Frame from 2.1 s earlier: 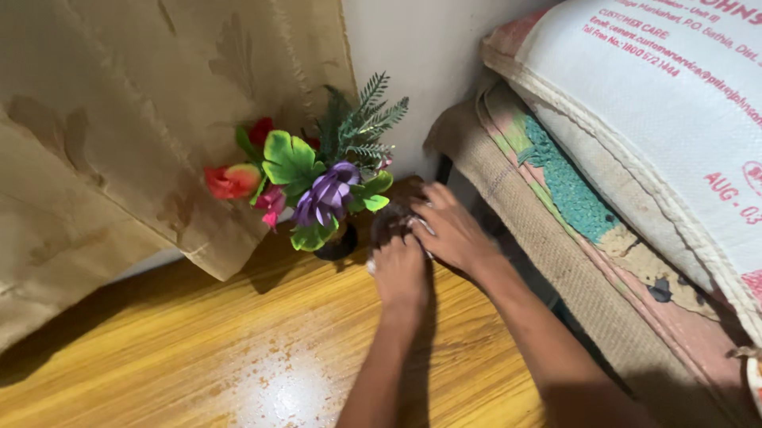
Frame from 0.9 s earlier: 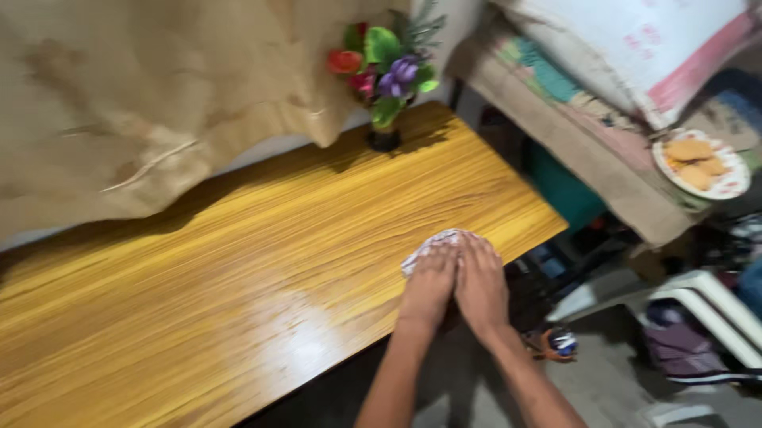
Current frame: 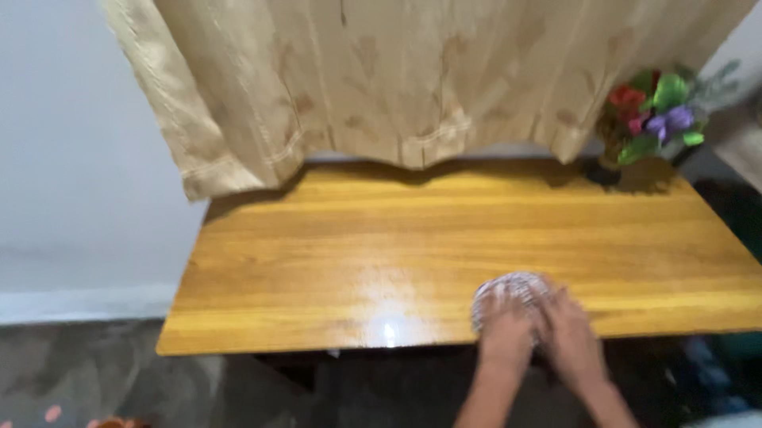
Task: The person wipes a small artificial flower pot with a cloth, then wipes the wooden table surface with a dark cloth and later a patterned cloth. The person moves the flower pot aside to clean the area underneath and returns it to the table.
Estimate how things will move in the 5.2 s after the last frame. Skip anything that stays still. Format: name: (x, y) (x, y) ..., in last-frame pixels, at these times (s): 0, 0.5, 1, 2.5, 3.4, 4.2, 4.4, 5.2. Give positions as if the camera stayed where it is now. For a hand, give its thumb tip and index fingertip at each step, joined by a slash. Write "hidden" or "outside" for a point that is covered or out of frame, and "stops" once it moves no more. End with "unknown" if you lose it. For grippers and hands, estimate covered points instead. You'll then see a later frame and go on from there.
patterned purple and white cloth: (512, 297) (320, 301) (209, 297) (246, 237) (304, 209) (311, 230) (318, 292) (341, 188)
left hand: (526, 316)/(520, 298) (300, 331)/(305, 306) (195, 320)/(208, 295) (230, 246)/(242, 230) (296, 218)/(305, 203) (306, 261)/(312, 231) (315, 321)/(317, 293) (331, 191)/(344, 180)
right hand: (530, 316)/(528, 288) (320, 319)/(326, 298) (215, 309)/(225, 282) (251, 247)/(258, 221) (309, 216)/(317, 192) (316, 250)/(323, 221) (324, 315)/(328, 280) (345, 195)/(351, 171)

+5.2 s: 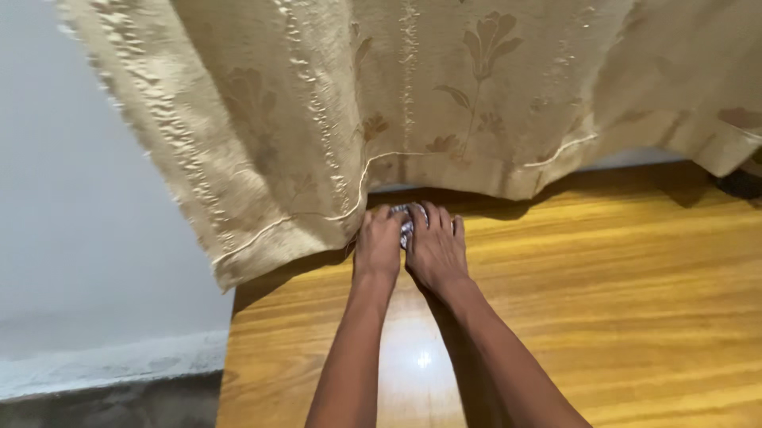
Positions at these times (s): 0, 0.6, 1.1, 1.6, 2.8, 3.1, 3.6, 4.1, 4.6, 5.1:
patterned purple and white cloth: (405, 226) (421, 265) (349, 410) (347, 394) (592, 358) outside outside (704, 345) (320, 423) (307, 419)
left hand: (393, 231)/(407, 216) (421, 286)/(419, 266) outside/(342, 401) outside/(335, 393) (583, 385)/(577, 362) outside outside (699, 371)/(703, 346) outside/(309, 414) outside/(298, 404)
right hand: (412, 235)/(415, 204) (426, 289)/(432, 253) (366, 418)/(356, 371) (356, 425)/(349, 385) (612, 385)/(590, 343) outside outside (716, 366)/(727, 332) outside/(328, 387) outside/(304, 399)

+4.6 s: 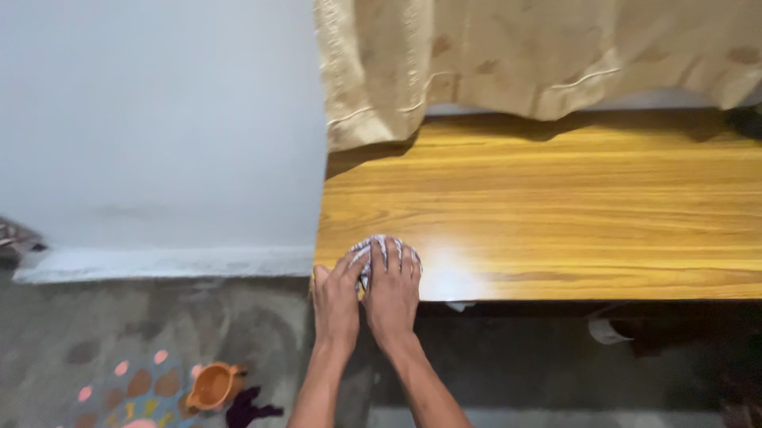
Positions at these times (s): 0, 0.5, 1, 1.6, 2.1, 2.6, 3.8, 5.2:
patterned purple and white cloth: (371, 260) (363, 256) (676, 238) outside (542, 220) (315, 232) outside (360, 182)
left hand: (354, 277)/(365, 253) (355, 268)/(358, 245) (671, 269)/(666, 237) outside (528, 241)/(539, 214) (296, 260)/(303, 239) outside (347, 188)/(353, 174)
right hand: (375, 272)/(378, 240) (365, 274)/(361, 245) (683, 267)/(685, 231) outside (538, 233)/(550, 203) (307, 263)/(304, 226) outside (361, 185)/(365, 170)

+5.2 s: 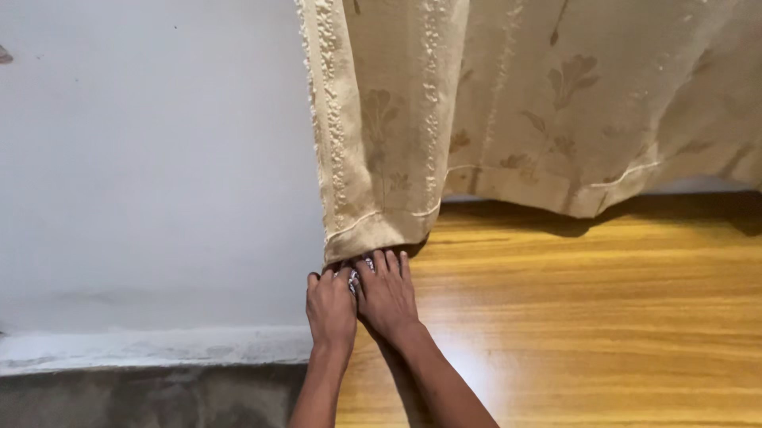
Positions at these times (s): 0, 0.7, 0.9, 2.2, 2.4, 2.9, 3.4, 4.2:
patterned purple and white cloth: (355, 278) (374, 239) (380, 257) (473, 242) (521, 280) (559, 366) (556, 337) (487, 258)
left hand: (340, 286)/(346, 269) (362, 245)/(364, 246) (378, 273)/(375, 259) (470, 262)/(470, 251) (515, 302)/(518, 282) (534, 306)/(503, 289) (577, 366)/(552, 310) (518, 246)/(496, 221)
right hand: (356, 282)/(360, 262) (372, 230)/(374, 213) (386, 266)/(389, 247) (485, 261)/(485, 237) (538, 294)/(536, 268) (645, 334)/(634, 328) (624, 359)/(639, 321) (523, 254)/(522, 238)

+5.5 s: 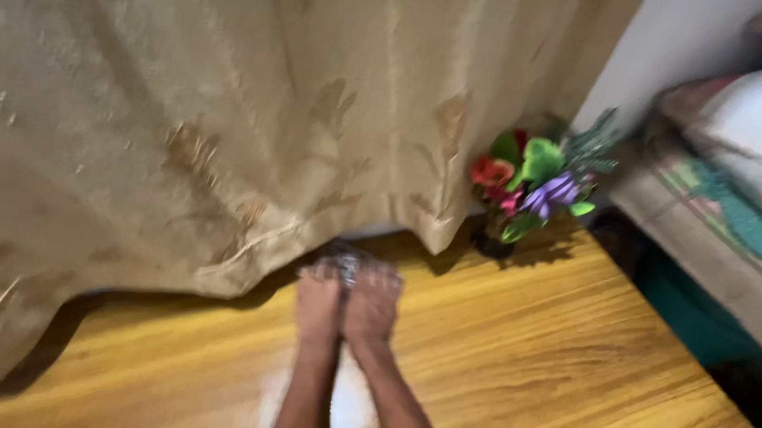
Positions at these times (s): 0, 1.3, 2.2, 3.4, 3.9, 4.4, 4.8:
patterned purple and white cloth: (346, 270) (115, 407) (555, 294) (666, 367) (249, 424) (59, 362) (48, 276)
left hand: (332, 283)/(333, 263) outside/(112, 407) (562, 326)/(563, 285) (686, 402)/(686, 372) outside (7, 390)/(38, 348) (70, 273)/(77, 260)
right hand: (352, 283)/(364, 256) outside/(175, 384) (571, 321)/(568, 286) (680, 401)/(686, 365) outside/(276, 410) (63, 370)/(78, 337) (90, 290)/(113, 263)

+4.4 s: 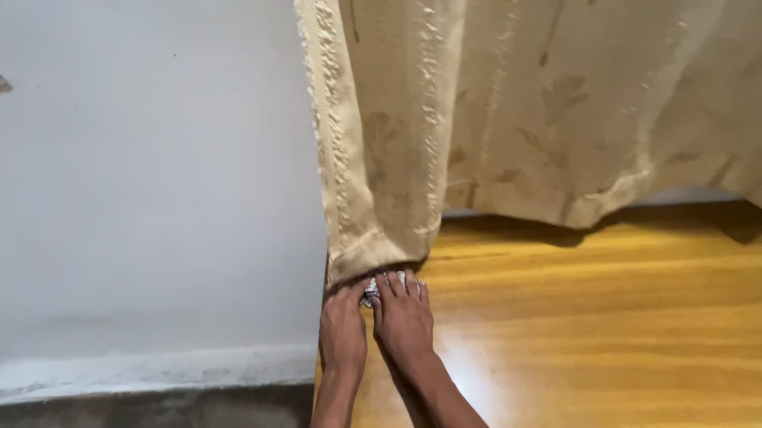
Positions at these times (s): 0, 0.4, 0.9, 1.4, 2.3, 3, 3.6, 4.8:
patterned purple and white cloth: (374, 291) (323, 232) (351, 287) (425, 417) (405, 322) (412, 241) (457, 381) (476, 274)
left hand: (347, 305)/(361, 278) (345, 231)/(339, 223) (336, 314)/(349, 284) outside/(430, 418) (380, 347)/(396, 329) (408, 255)/(417, 244) (470, 427)/(454, 391) (497, 286)/(485, 276)
right hand: (374, 299)/(378, 276) (356, 246)/(363, 229) (365, 300)/(368, 282) outside/(451, 402) (420, 334)/(418, 307) (442, 241)/(440, 227) (477, 400)/(476, 364) (507, 288)/(496, 262)

